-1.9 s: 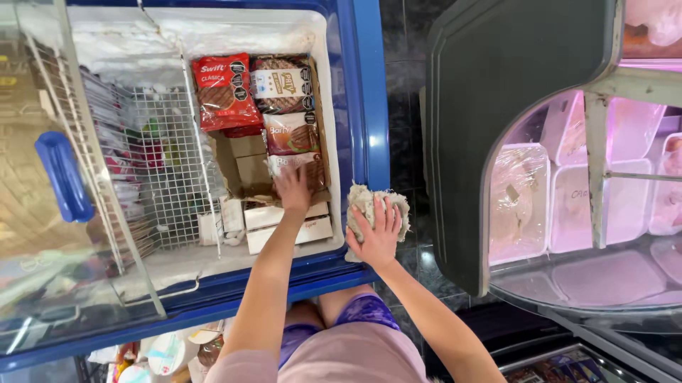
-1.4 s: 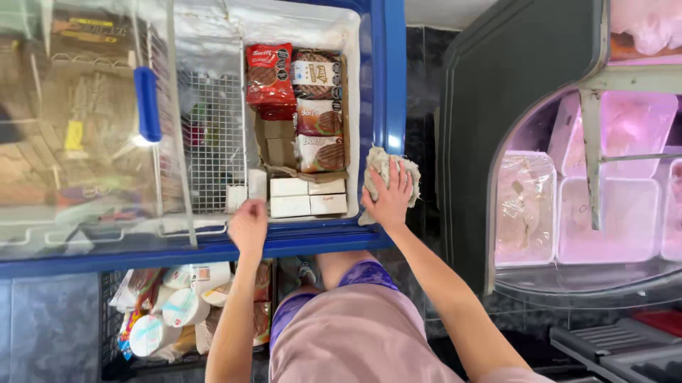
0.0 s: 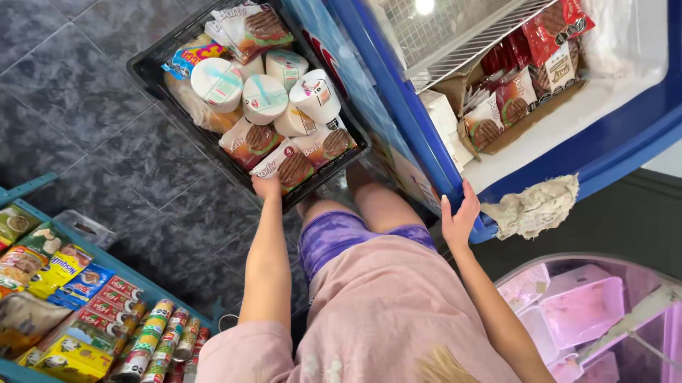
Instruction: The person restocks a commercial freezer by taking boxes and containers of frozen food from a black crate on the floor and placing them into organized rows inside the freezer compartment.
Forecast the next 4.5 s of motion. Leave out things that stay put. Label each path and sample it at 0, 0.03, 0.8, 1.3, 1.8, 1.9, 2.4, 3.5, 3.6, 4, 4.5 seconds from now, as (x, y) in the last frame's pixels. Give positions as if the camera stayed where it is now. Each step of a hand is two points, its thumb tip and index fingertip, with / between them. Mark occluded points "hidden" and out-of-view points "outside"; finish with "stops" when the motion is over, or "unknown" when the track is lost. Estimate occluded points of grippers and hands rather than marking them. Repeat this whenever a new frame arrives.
bunch of Barfy burger packets: (283, 166) (284, 166) (285, 165) (284, 176) (378, 166) (417, 171) (492, 194) (495, 188) (502, 182) (530, 134) (540, 108)
left hand: (281, 171)/(256, 173) (281, 172)/(257, 174) (301, 166)/(278, 163) (292, 186)/(272, 179) (378, 194)/(352, 171) (405, 203)/(391, 179) (503, 244)/(517, 225) (487, 176)/(484, 165) (493, 171)/(490, 160) (456, 144)/(458, 130) (438, 142)/(441, 146)
right hand: (445, 202)/(466, 187) (445, 201)/(466, 186) (443, 195)/(462, 181) (443, 191)/(460, 172) (416, 215)/(420, 182) (434, 222)/(439, 178) (471, 222)/(475, 199) (499, 205)/(515, 181) (507, 199)/(522, 177) (539, 132)/(537, 136) (554, 107)/(555, 115)

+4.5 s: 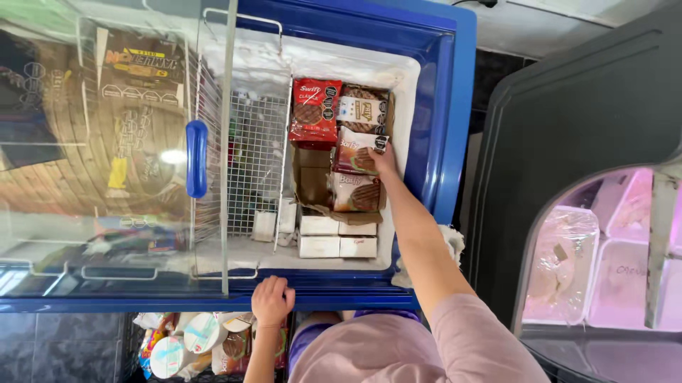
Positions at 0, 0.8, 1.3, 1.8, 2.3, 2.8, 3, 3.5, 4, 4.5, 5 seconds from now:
Barfy burger four-pack: (265, 304) (265, 304) (265, 304) (265, 304) (265, 304) (265, 304) (263, 304) (263, 309) (261, 323) (258, 359) (305, 345)
left hand: (282, 289)/(287, 289) (282, 286)/(288, 284) (280, 288)/(283, 289) (305, 342)/(307, 333) (274, 327)/(261, 331) (266, 313)/(265, 321) (264, 315)/(267, 318) (271, 315)/(264, 316) (272, 341)/(260, 339) outside/(288, 369) outside
right hand: (365, 146)/(381, 138) (337, 162)/(345, 136) (343, 182)/(343, 173) (313, 288)/(307, 280) (297, 302)/(295, 289) (300, 301)/(297, 290) (300, 301)/(297, 290) (299, 304)/(298, 292) (304, 313)/(299, 302) (281, 338)/(269, 355) (328, 322)/(315, 321)

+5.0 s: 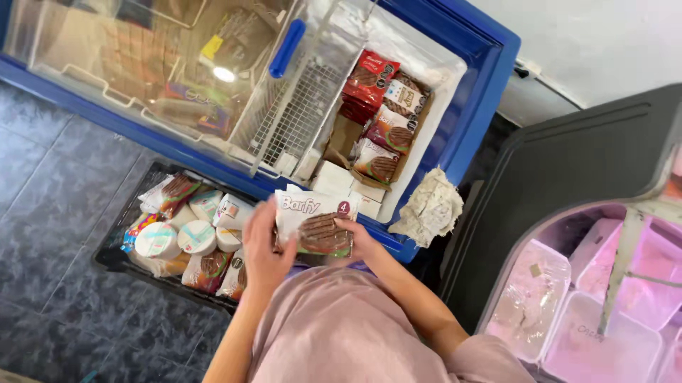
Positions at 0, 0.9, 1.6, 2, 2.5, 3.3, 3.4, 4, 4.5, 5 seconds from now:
Barfy burger four-pack: (315, 222) (367, 174) (378, 160) (386, 154) (380, 158) stops
left hand: (301, 239)/(282, 210) (354, 158)/(350, 164) (371, 141)/(368, 144) (381, 160)/(386, 140) (379, 179)/(393, 165) (190, 254)/(194, 254) (158, 288)/(164, 287) (245, 282)/(236, 288) (244, 272)/(233, 287) (247, 267)/(245, 276)
right hand: (333, 225)/(319, 227) (428, 199)/(440, 186) (419, 192)/(441, 176) (418, 196)/(439, 180) (419, 191)/(441, 176) (385, 207)/(395, 193) (367, 202)/(371, 188) (305, 203)/(308, 186) stops

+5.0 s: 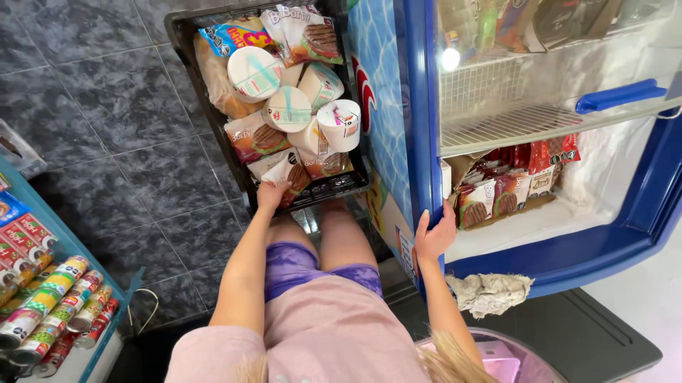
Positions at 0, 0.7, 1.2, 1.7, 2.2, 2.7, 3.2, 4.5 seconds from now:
bunch of Barfy burger packets: (280, 174) (288, 207) (327, 224) (374, 232) (408, 255) (435, 257) (448, 262) (533, 209)
left hand: (296, 186)/(281, 186) (292, 229)/(288, 212) (326, 251)/(327, 227) (370, 264)/(372, 227) (418, 286)/(441, 255) (446, 263)/(453, 246) (464, 249)/(464, 246) (449, 189)/(452, 190)
right hand: (429, 218)/(446, 207) (391, 225)/(396, 209) (369, 232)/(349, 200) (405, 242)/(381, 224) (407, 265)/(396, 238) (422, 275)/(427, 255) (443, 284)/(452, 267) (551, 218)/(535, 222)

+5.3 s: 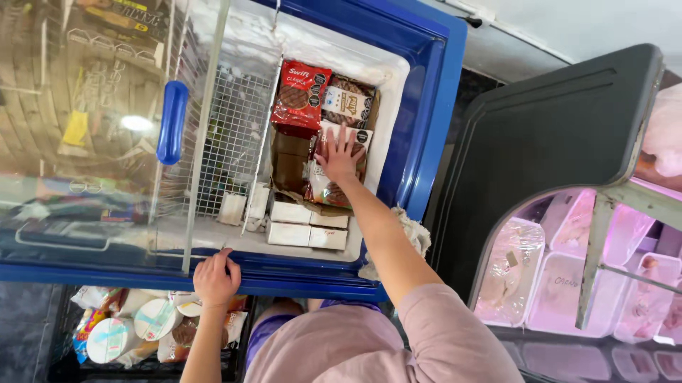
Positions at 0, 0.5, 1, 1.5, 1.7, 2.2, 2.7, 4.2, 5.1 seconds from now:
thick bunch of Barfy burger packets: (178, 340) (178, 340) (178, 340) (178, 340) (178, 340) (178, 340) (162, 351) (197, 355) (275, 298)
left hand: (228, 262)/(233, 256) (229, 264)/(231, 255) (179, 358)/(175, 356) (231, 376)/(225, 374) (226, 364)/(218, 361) (176, 352)/(195, 348) (174, 363)/(179, 362) outside/(189, 379) (248, 346)/(225, 334)
right hand: (314, 155)/(329, 129) (309, 158)/(325, 128) (293, 267)/(283, 251) (267, 300)/(258, 281) (267, 296)/(260, 277) (266, 293)/(261, 273) (267, 291)/(262, 272) (215, 348)/(220, 308) (293, 300)/(287, 286)

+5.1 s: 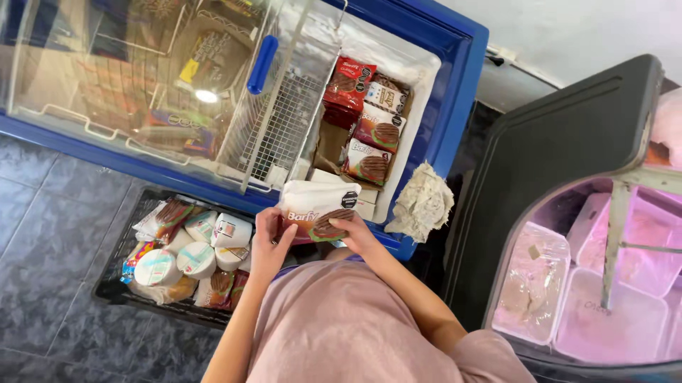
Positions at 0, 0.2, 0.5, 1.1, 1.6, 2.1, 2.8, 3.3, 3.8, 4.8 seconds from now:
thick bunch of Barfy burger packets: (319, 211) (321, 208) (313, 213) (291, 225) (292, 220) (311, 195) (335, 184) (343, 196) (396, 190) (357, 201)
left hand: (295, 234)/(279, 220) (300, 227)/(285, 210) (289, 218)/(288, 213) (301, 231)/(328, 239) (310, 231)/(327, 242) (269, 209)/(295, 228) (376, 349)/(393, 337) (248, 382)/outside outside (343, 213)/(343, 207)
right hand: (331, 226)/(327, 215) (332, 223)/(332, 209) (348, 207)/(331, 202) (316, 233)/(308, 211) (320, 238)/(317, 207) (326, 214)/(328, 192) (344, 204)/(352, 187) (361, 195)/(355, 187) (405, 187)/(394, 166) (394, 177)/(364, 163)

